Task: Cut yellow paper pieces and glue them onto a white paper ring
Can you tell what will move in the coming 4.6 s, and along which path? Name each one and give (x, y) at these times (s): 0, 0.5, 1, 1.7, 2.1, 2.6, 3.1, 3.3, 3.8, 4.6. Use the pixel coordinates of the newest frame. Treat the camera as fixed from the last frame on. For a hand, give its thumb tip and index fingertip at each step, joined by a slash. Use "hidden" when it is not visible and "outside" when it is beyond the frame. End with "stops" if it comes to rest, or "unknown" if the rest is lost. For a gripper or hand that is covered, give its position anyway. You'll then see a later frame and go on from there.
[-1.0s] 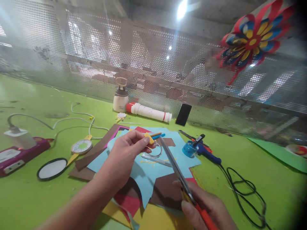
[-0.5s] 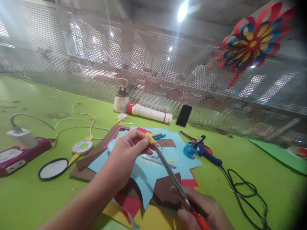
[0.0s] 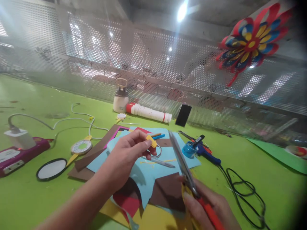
large scissors with red and yellow handles: hidden (203, 174) (196, 176) (192, 176) (179, 182) (179, 190) (179, 192) stops
small yellow paper piece: (152, 141) (176, 178) (178, 183) (172, 173) (157, 145) (158, 146) stops
left hand: (153, 140)/(153, 145) (179, 178)/(178, 185) (182, 181)/(179, 190) (177, 174)/(170, 179) (162, 147)/(159, 152) (162, 145)/(159, 152) (162, 146)/(158, 153) stops

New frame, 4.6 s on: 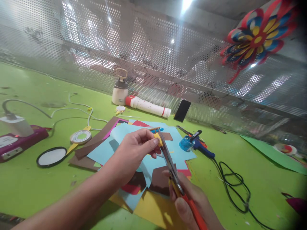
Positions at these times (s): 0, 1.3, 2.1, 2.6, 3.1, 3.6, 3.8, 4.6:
large scissors with red and yellow handles: (176, 181) (176, 181) (177, 182) (176, 180) (176, 180) (175, 181) (175, 181) (196, 162)
small yellow paper piece: (158, 139) (157, 141) (158, 141) (157, 141) (157, 141) (156, 142) (156, 142) (168, 162)
left hand: (163, 140)/(158, 146) (162, 141)/(157, 147) (162, 141)/(158, 147) (163, 141)/(157, 147) (162, 140)/(157, 147) (161, 141)/(156, 148) (161, 141)/(156, 148) (173, 162)/(169, 168)
right hand: (176, 198)/(162, 181) (179, 189)/(162, 183) (178, 189)/(161, 182) (178, 188)/(160, 184) (176, 189)/(160, 184) (174, 189)/(161, 184) (174, 189)/(160, 183) (184, 173)/(180, 161)

